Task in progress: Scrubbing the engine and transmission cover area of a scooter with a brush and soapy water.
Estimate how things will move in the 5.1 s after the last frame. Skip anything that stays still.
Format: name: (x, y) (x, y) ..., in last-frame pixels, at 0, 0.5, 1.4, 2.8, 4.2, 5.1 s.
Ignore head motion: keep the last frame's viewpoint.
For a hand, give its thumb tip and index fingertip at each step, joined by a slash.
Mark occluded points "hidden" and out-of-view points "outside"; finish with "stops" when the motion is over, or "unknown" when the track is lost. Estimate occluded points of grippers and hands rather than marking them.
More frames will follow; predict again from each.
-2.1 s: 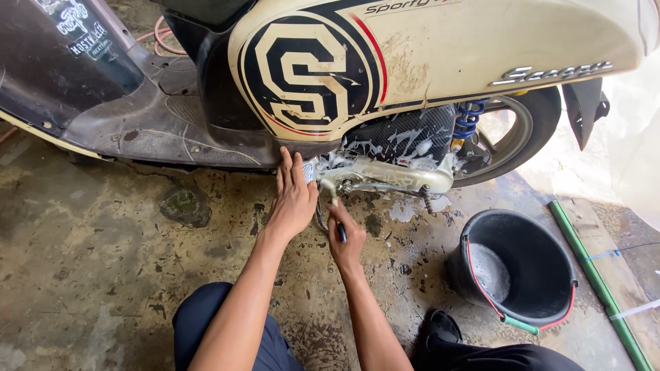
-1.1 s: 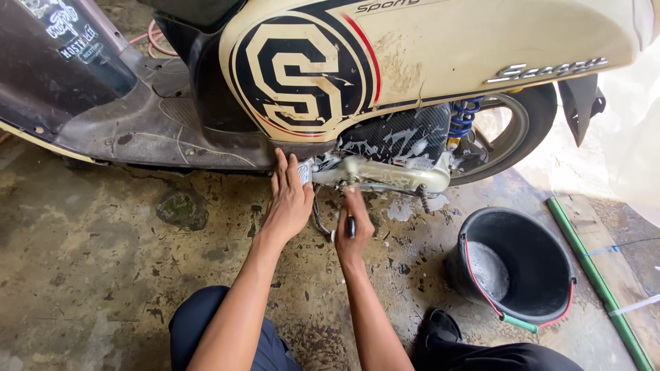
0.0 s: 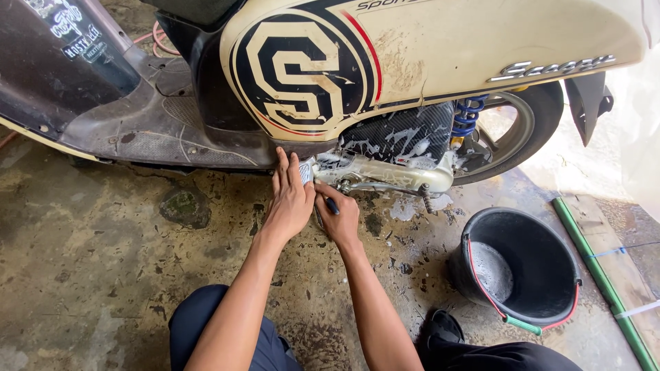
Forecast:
small brush with dark handle: (323, 193) (329, 196) (354, 190) (358, 202) (372, 203) (391, 202)
right hand: (320, 196)/(313, 190) (325, 199)/(319, 191) (350, 190)/(342, 183) (357, 201)/(350, 197) (367, 205)/(360, 199) (386, 201)/(380, 194)

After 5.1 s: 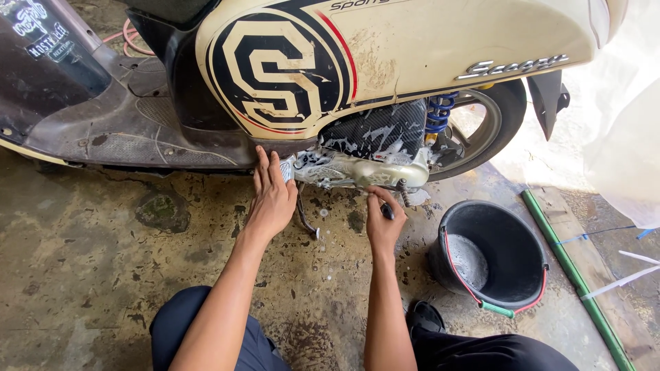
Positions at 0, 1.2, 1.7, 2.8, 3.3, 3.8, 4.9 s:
small brush with dark handle: (377, 197) (380, 196) (367, 194) (387, 186) (376, 184) (348, 173) (372, 167)
right hand: (372, 196)/(366, 189) (374, 195)/(367, 188) (362, 193)/(355, 188) (381, 184)/(377, 174) (368, 183)/(368, 171) (345, 174)/(340, 163) (366, 170)/(360, 157)

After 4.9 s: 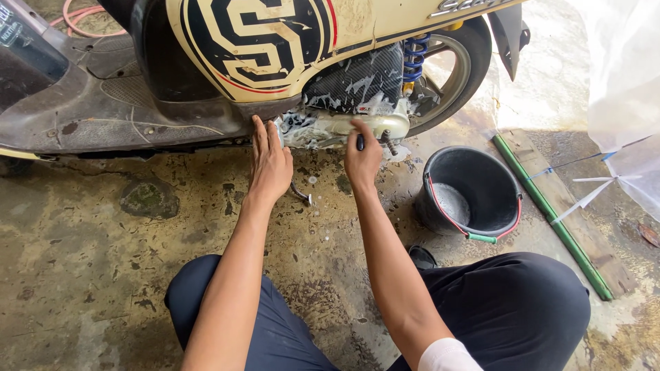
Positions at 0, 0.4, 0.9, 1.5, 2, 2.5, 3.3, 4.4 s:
small brush with dark handle: (359, 129) (351, 132) (336, 134) (330, 129) (323, 132) (318, 133) (317, 129) (350, 132)
right hand: (353, 132)/(347, 120) (348, 137)/(341, 127) (334, 136)/(325, 127) (327, 131)/(318, 123) (319, 136)/(314, 126) (318, 138)/(308, 128) (317, 135)/(308, 126) (346, 138)/(340, 127)

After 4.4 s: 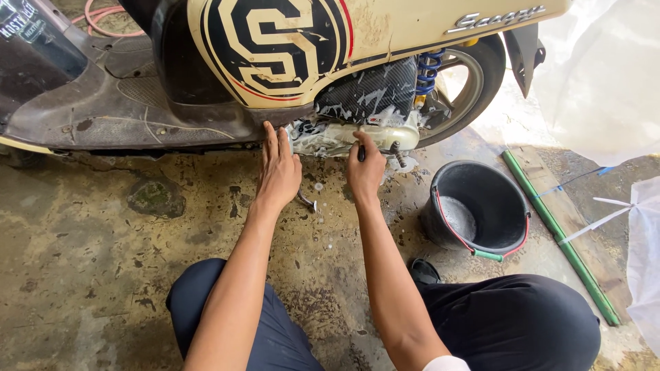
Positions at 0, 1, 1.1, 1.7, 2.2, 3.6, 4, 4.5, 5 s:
small brush with dark handle: (361, 140) (376, 158) (368, 162) (375, 163) (377, 161) (369, 162) (360, 164) (349, 164) (342, 166)
right hand: (356, 146)/(351, 134) (372, 161)/(366, 152) (372, 163)/(366, 154) (371, 169)/(365, 159) (377, 165)/(369, 156) (364, 165)/(358, 157) (360, 171)/(351, 164) (347, 170)/(341, 163) (340, 171)/(333, 159)

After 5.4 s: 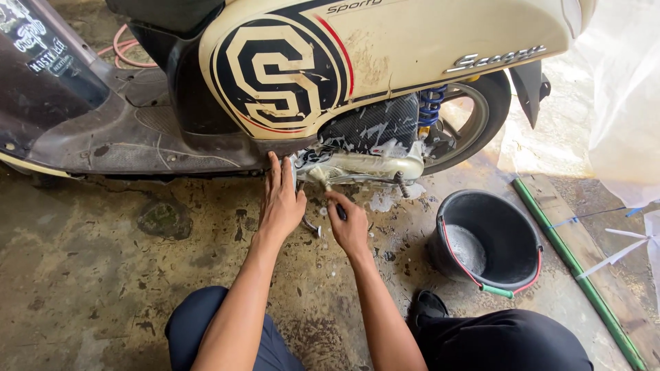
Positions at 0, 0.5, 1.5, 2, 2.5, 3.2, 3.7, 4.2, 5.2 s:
small brush with dark handle: (330, 194) (333, 196) (318, 202) (325, 190) (336, 193) (347, 192) (345, 191) (351, 190) (367, 189)
right hand: (330, 205)/(324, 196) (332, 203)/(325, 194) (317, 209)/(311, 199) (325, 201)/(319, 189) (333, 202)/(329, 187) (346, 197)/(341, 186) (344, 197)/(339, 187) (350, 196)/(346, 187) (365, 194)/(362, 184)

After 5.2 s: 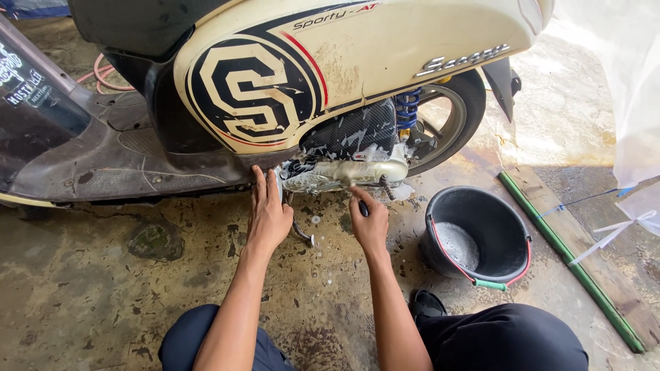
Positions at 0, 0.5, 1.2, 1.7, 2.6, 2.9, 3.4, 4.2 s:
small brush with dark handle: (356, 194) (369, 193) (371, 193) (368, 193) (367, 188) (349, 195) (336, 189) (336, 197)
right hand: (355, 200)/(351, 190) (366, 198)/(361, 190) (369, 201)/(364, 189) (366, 202)/(362, 190) (364, 195)/(359, 184) (347, 200)/(342, 190) (336, 200)/(331, 188) (335, 202)/(329, 189)

